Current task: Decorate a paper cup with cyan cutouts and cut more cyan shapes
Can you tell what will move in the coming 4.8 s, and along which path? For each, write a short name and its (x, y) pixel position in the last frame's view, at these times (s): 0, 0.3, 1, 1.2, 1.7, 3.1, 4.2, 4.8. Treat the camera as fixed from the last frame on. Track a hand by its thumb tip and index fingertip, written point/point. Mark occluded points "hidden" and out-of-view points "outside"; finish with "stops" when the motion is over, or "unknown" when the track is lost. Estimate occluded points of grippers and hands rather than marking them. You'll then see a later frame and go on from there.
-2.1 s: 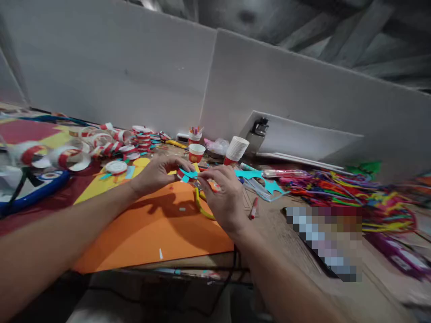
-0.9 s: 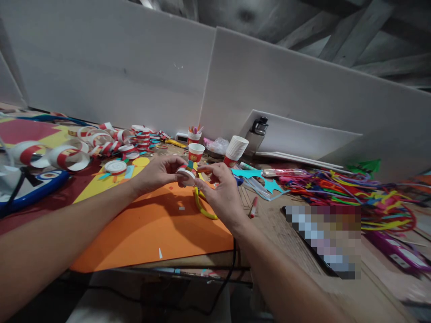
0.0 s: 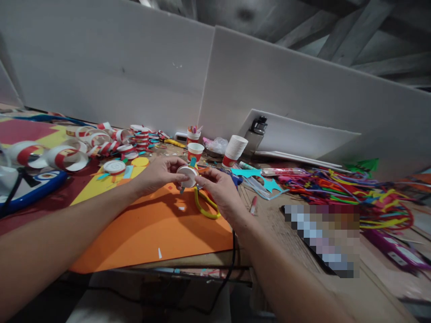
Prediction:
paper cup base with cyan cutouts: (187, 176) (186, 176) (187, 176) (188, 176) (186, 175) (174, 163) (179, 160) (176, 155)
blue hot glue gun: (236, 179) (236, 179) (236, 179) (236, 179) (236, 179) (236, 179) (239, 170) (215, 158)
left hand: (191, 178)/(190, 172) (190, 177)/(190, 172) (190, 178)/(188, 171) (190, 178)/(189, 172) (190, 177)/(187, 171) (179, 161)/(177, 157) (173, 162)/(180, 158) (168, 158)/(173, 156)
right hand: (193, 176)/(193, 175) (193, 177)/(195, 177) (195, 179)/(197, 174) (196, 179)/(197, 172) (199, 176)/(205, 163) (191, 190)/(188, 193) (233, 176)/(233, 176) (215, 174)/(214, 165)

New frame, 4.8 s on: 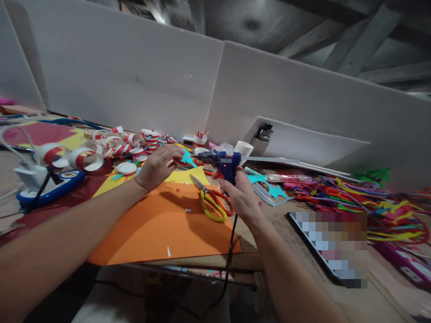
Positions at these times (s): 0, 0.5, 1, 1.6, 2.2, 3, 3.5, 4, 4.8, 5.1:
paper cup base with cyan cutouts: (185, 159) (185, 159) (185, 159) (183, 158) (183, 162) (177, 156) (178, 160) (182, 164) (191, 174) (194, 177)
blue hot glue gun: (224, 163) (222, 165) (221, 166) (222, 166) (237, 180) (237, 185) stops
left hand: (177, 162)/(182, 160) (177, 162)/(183, 161) (177, 161)/(183, 160) (177, 159)/(181, 157) (183, 164)/(180, 158) (179, 160)/(174, 154) (179, 162)/(175, 156) (182, 165)/(179, 159) (183, 176)/(189, 177) (186, 178)/(193, 181)
right hand: (221, 179)/(221, 170) (218, 178)/(216, 166) (216, 179)/(217, 162) (218, 180)/(217, 164) (234, 184)/(239, 188) (186, 202)/(186, 200) (183, 205)/(183, 207) (188, 196)/(186, 196) (211, 177)/(208, 177) (206, 181)/(202, 182)

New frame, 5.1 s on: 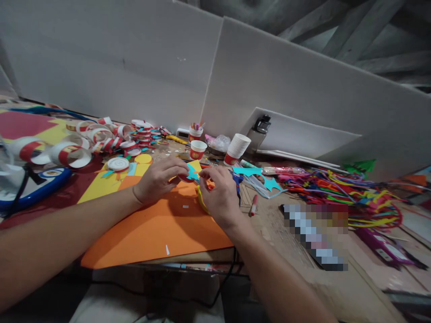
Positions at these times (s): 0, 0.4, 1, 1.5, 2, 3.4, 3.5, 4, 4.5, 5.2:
left hand: (183, 175)/(190, 177) (183, 176)/(191, 176) (181, 174)/(190, 173) (186, 179)/(190, 173) (193, 175)/(189, 168) (191, 168)/(188, 175) (190, 168)/(188, 175) (190, 166)/(189, 173) (191, 166)/(189, 172) (190, 168)/(191, 176)
right hand: (204, 177)/(199, 178) (199, 180)/(195, 180) (196, 183)/(193, 171) (193, 181)/(194, 174) (195, 179)/(204, 160) (197, 182)/(201, 164) (198, 182)/(201, 164) (198, 181)/(204, 162) stops

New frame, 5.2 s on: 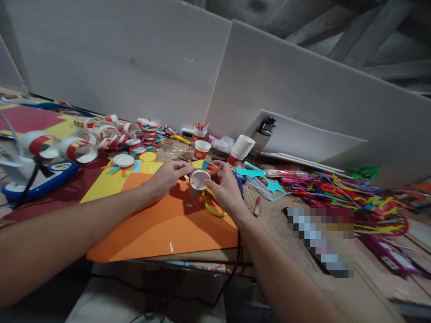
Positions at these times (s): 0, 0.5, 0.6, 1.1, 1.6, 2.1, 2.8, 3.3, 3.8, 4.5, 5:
paper cup base with cyan cutouts: (200, 179) (201, 179) (200, 180) (200, 180) (202, 180) (206, 175) (179, 153) (179, 154) (184, 161) (181, 162) (181, 165)
blue hot glue gun: (240, 182) (240, 182) (240, 182) (240, 182) (240, 182) (240, 182) (240, 182) (240, 182) (240, 176) (245, 162) (236, 166)
left hand: (196, 167)/(196, 175) (196, 164)/(198, 175) (197, 164)/(199, 175) (197, 168)/(195, 163) (187, 155)/(188, 164) (183, 154)/(181, 167) (182, 154)/(179, 153) (182, 154)/(179, 154) (184, 164)/(181, 159) stops
right hand: (204, 180)/(211, 162) (204, 179)/(211, 163) (204, 180)/(210, 162) (204, 180)/(209, 164) (206, 180)/(211, 163) (210, 175)/(218, 161) (216, 168)/(215, 168) (239, 171)/(241, 173) (235, 184)/(237, 180) (228, 170)/(226, 168) (223, 177)/(223, 170)

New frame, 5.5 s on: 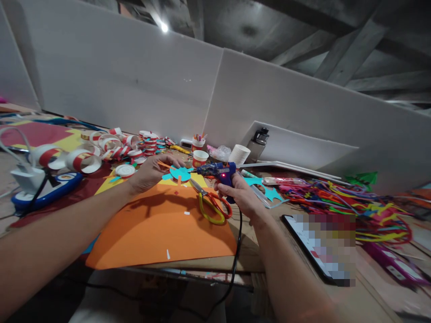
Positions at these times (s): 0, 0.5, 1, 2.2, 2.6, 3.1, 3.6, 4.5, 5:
paper cup base with cyan cutouts: (181, 174) (180, 174) (181, 176) (180, 171) (182, 173) (181, 172) (183, 178) (185, 186) (185, 185)
blue hot glue gun: (223, 173) (222, 174) (223, 174) (230, 186) (238, 190) stops
left hand: (180, 175)/(178, 168) (180, 175)/(177, 168) (179, 174)/(178, 170) (181, 174)/(179, 167) (183, 175)/(180, 168) (183, 175)/(180, 168) (185, 183)/(183, 175) (187, 187)/(185, 181) (186, 188)/(185, 180)
right hand: (218, 185)/(218, 178) (218, 185)/(218, 177) (219, 187)/(220, 181) (232, 184)/(238, 187) (189, 199)/(187, 196) (196, 189)/(194, 188) (209, 179)/(212, 179) (206, 186)/(200, 183) (203, 189)/(197, 188)

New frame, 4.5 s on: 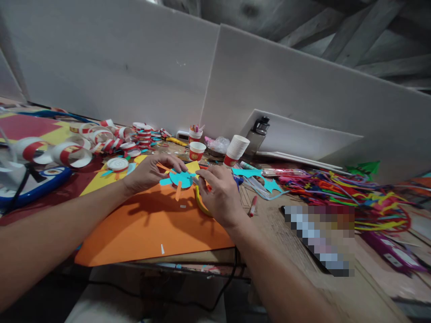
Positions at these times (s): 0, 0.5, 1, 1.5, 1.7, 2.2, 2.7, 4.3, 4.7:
paper cup base with cyan cutouts: (179, 179) (179, 178) (180, 178) (180, 177) (180, 178) (182, 161) (186, 163) (175, 161) (176, 170)
blue hot glue gun: (235, 181) (235, 181) (235, 181) (235, 181) (235, 181) (235, 181) (235, 181) hidden (230, 160)
left hand: (181, 180)/(180, 173) (180, 180)/(180, 172) (180, 181)/(180, 173) (180, 179)/(181, 172) (179, 179)/(180, 172) (183, 165)/(183, 163) (185, 166)/(184, 167) (177, 166)/(174, 156) (176, 169)/(173, 162)
right hand: (202, 178)/(195, 175) (199, 181)/(193, 180) (199, 180)/(196, 177) (198, 181)/(193, 180) (197, 182)/(192, 181) (194, 180)/(197, 166) (193, 178)/(193, 170) unknown

